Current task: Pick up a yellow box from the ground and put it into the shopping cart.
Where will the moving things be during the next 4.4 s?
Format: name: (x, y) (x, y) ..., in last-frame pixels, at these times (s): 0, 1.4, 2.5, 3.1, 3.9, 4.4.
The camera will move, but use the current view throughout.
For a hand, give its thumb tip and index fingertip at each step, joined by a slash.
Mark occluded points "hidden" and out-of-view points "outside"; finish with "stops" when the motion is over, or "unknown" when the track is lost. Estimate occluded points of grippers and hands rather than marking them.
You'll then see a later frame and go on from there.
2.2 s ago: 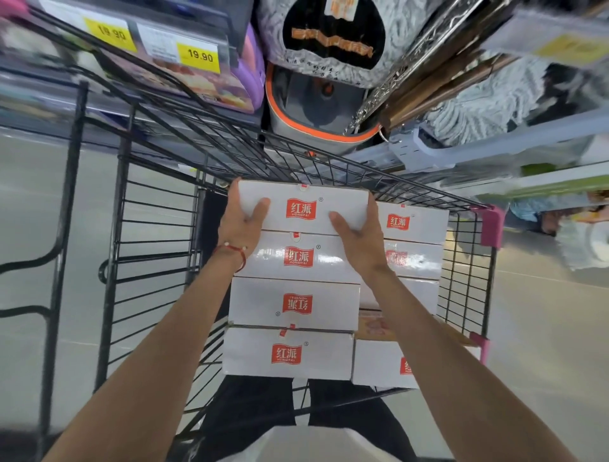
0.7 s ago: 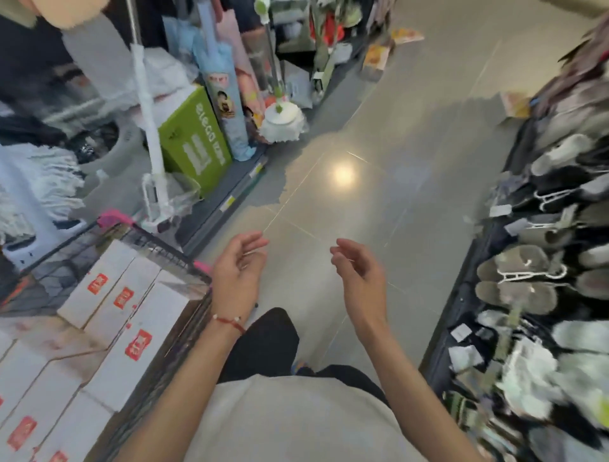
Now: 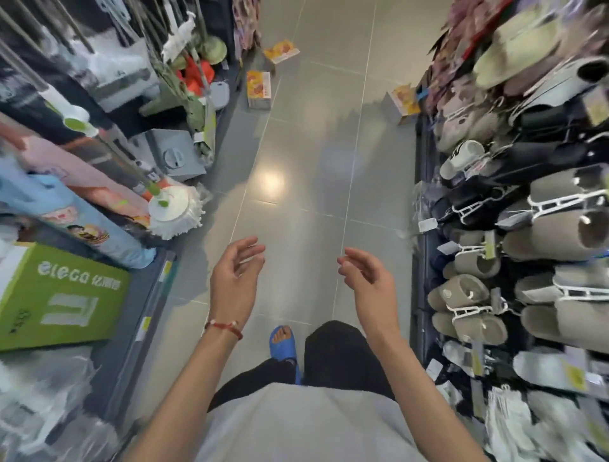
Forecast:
left hand: (261, 259)/(258, 242) outside outside (275, 25)/(272, 23) (251, 89)/(250, 101) (253, 87)/(250, 99)
right hand: (344, 266)/(344, 252) outside outside (275, 4)/(274, 7) (251, 75)/(249, 72) (254, 75)/(250, 73)

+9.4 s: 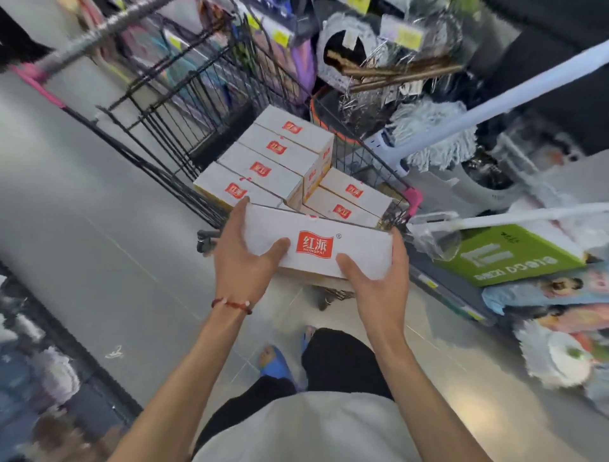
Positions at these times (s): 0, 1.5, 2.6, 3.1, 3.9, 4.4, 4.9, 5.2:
yellow and white snack box: (317, 245) (336, 209) (330, 214) (328, 215) (331, 214) (331, 214) hidden hidden
left hand: (287, 239)/(246, 201) (323, 193)/(313, 173) (304, 196)/(293, 172) (299, 201)/(290, 177) (352, 268)/(367, 249) outside outside outside
right hand: (341, 256)/(385, 223) (349, 215)/(384, 215) (344, 221)/(371, 226) (338, 228)/(367, 225) (385, 342)/(398, 335) outside outside outside

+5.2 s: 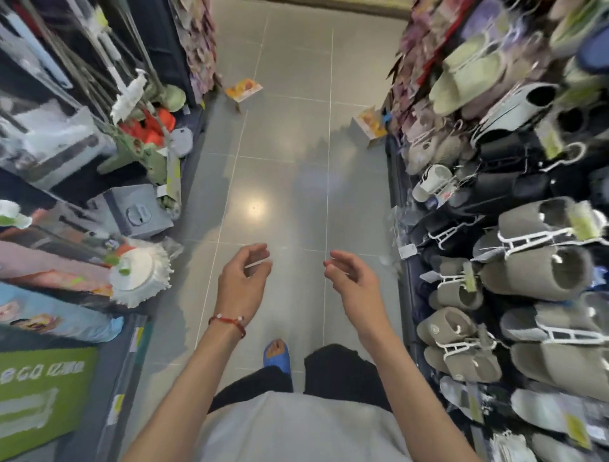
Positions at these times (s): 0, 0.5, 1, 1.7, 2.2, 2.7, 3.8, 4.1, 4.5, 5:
yellow and white snack box: (369, 126) (369, 126) (369, 126) (369, 126) (369, 126) (369, 126) (369, 125) (361, 122) (352, 102) (349, 61)
left hand: (266, 263)/(267, 247) (314, 123)/(316, 112) (343, 39)/(346, 34) outside (374, 15)/(371, 26) (356, 54)/(353, 58) (367, 115)/(365, 116) (357, 116)/(355, 115) (351, 91)/(348, 94) (352, 45)/(349, 53)
right hand: (329, 269)/(328, 254) (353, 133)/(354, 123) (377, 49)/(376, 45) (388, 10)/(388, 11) (386, 27)/(386, 29) (373, 62)/(374, 65) (376, 128)/(379, 135) (369, 119)/(371, 130) (360, 99)/(362, 112) (359, 62)/(359, 75)

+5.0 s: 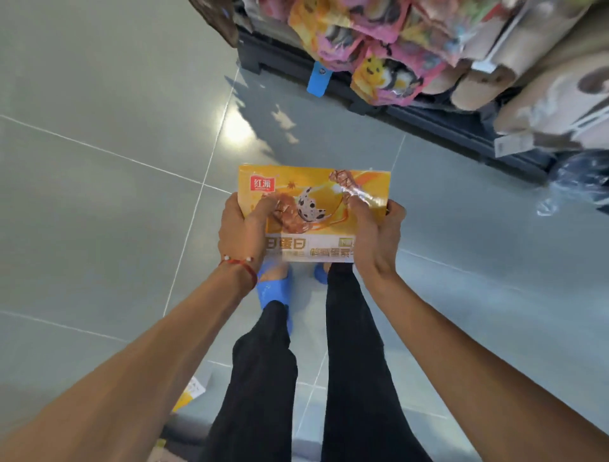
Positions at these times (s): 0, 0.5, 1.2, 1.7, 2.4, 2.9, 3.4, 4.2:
yellow and white snack box: (313, 212) (480, 393) outside outside outside outside outside outside
left hand: (274, 195)/(266, 195) (458, 324)/(400, 300) unknown
right hand: (351, 193)/(372, 199) outside/(571, 367) outside outside outside outside outside outside

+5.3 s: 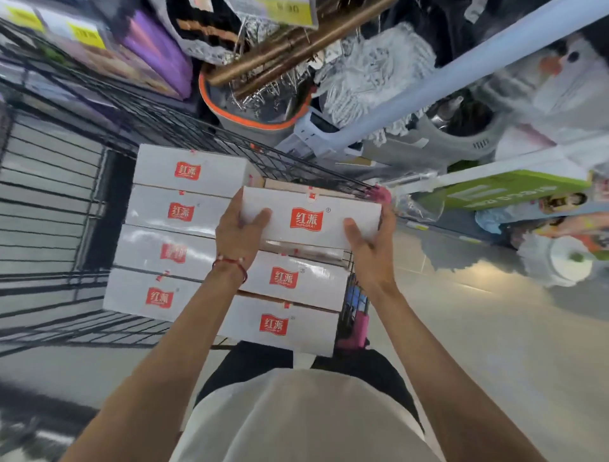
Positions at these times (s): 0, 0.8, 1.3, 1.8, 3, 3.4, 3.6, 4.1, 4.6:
yellow and white snack box: (308, 219) (298, 233) (298, 234) (299, 232) (299, 232) hidden hidden hidden hidden
left hand: (266, 209)/(252, 192) (262, 226)/(238, 207) (261, 234)/(224, 206) (265, 243)/(232, 210) outside outside outside outside outside
right hand: (350, 222)/(378, 198) (330, 238)/(358, 221) (323, 245)/(357, 235) (345, 266)/(359, 249) outside outside outside outside outside

